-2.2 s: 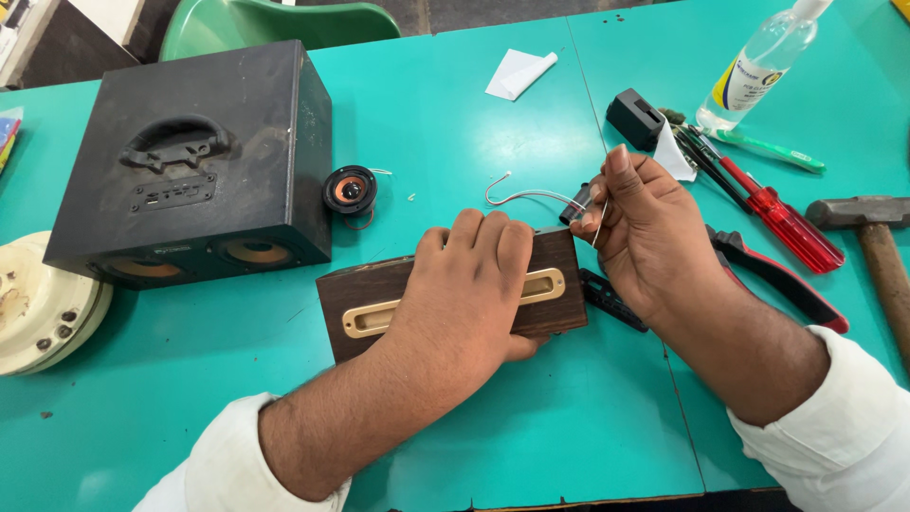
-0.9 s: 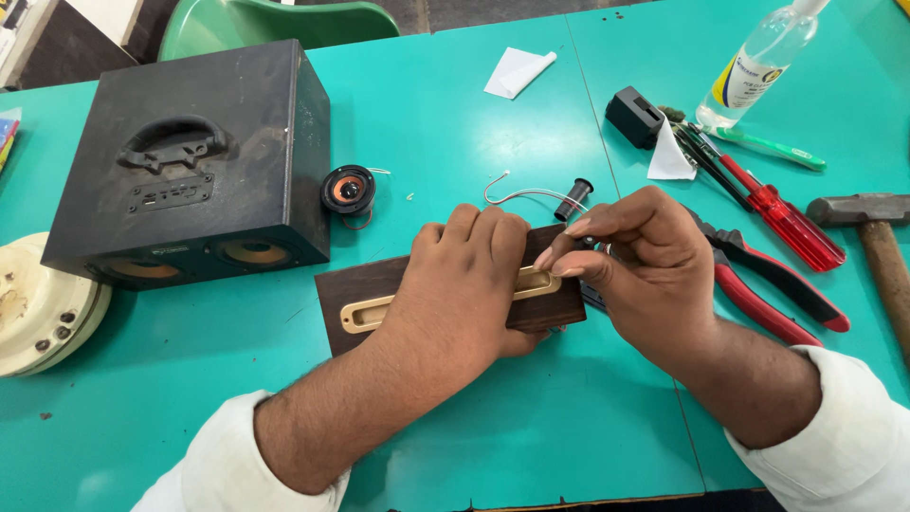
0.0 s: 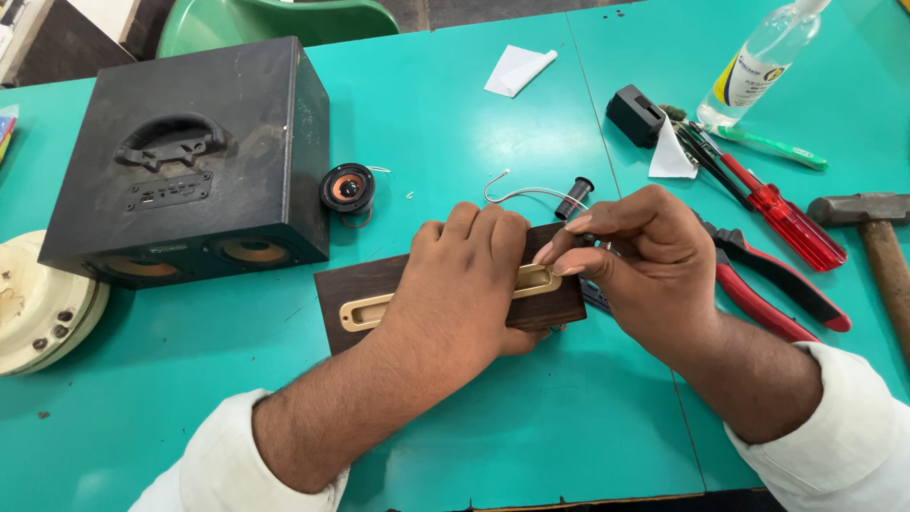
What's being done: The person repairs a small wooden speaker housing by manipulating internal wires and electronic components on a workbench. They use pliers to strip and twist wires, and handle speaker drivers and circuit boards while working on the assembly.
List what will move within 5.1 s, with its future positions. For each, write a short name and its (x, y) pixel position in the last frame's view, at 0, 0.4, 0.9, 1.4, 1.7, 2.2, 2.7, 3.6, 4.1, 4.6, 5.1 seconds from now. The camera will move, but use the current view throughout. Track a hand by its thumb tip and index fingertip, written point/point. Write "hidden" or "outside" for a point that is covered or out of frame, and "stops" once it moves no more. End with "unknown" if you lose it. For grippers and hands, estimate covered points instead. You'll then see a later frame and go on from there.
left hand: (528, 342)/(505, 242) (527, 341)/(507, 245) (532, 335)/(506, 246) (536, 335)/(511, 245) (530, 338)/(507, 242) (536, 327)/(506, 225) (528, 335)/(505, 231) (547, 329)/(519, 221) (537, 230)/(536, 223) (529, 226)/(528, 222) (523, 229)/(523, 227)
right hand: (571, 260)/(594, 233) (564, 270)/(582, 244) (561, 281)/(554, 269) (553, 298)/(554, 274) (575, 281)/(554, 273) (560, 300)/(564, 284) (563, 268)/(550, 257) (558, 229)/(534, 240) (549, 219)/(521, 217) (528, 215)/(537, 194) (532, 208)/(535, 205)

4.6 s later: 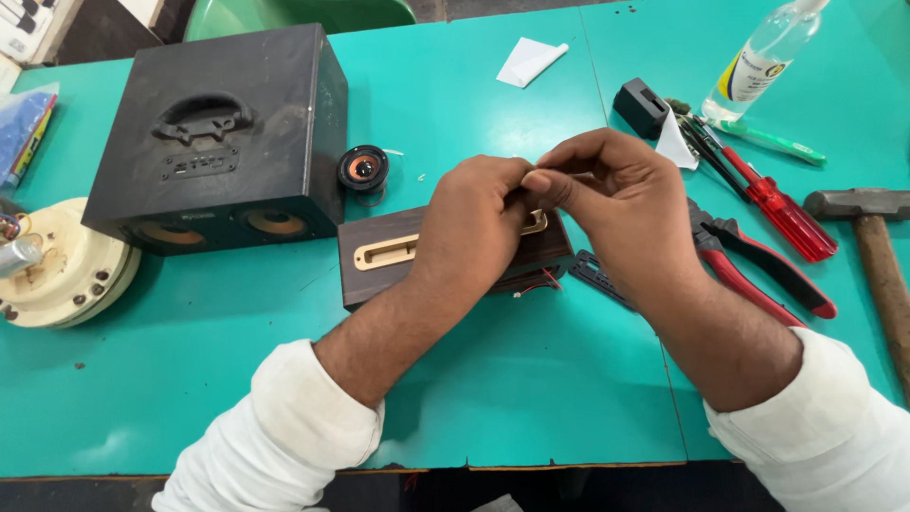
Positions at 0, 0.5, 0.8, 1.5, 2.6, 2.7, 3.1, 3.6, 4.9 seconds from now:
thin screwdriver with black cap: hidden hidden hidden hidden (542, 190) (542, 189) hidden hidden (612, 299)
slim copper-brown screwdriver: hidden hidden hidden hidden (665, 251) (665, 251) (670, 244) (648, 145) (545, 190)
left hand: (538, 192)/(537, 189) (532, 194)/(532, 193) (529, 194)/(528, 195) (524, 198)/(525, 199) (554, 205)/(534, 200) (557, 205)/(533, 200) (603, 292)/(621, 270) (596, 316)/(618, 290) (516, 223)/(507, 187)
right hand: (537, 179)/(546, 161) (541, 174)/(544, 173) (540, 175)/(543, 175) (545, 179)/(547, 180) (643, 135)/(648, 130) (652, 178)/(660, 168) (650, 214)/(654, 206) (636, 122)/(631, 107) (595, 95)/(579, 155)

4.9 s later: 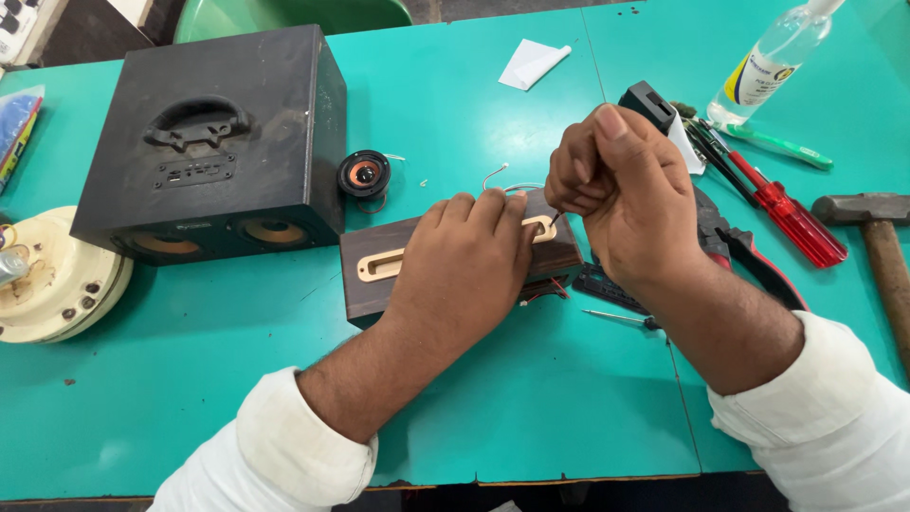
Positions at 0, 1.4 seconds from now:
slim copper-brown screwdriver: (562, 210) (535, 192)
left hand: (522, 236)/(513, 199) (524, 238)/(504, 229)
right hand: (612, 108)/(592, 169) (521, 114)/(527, 164)

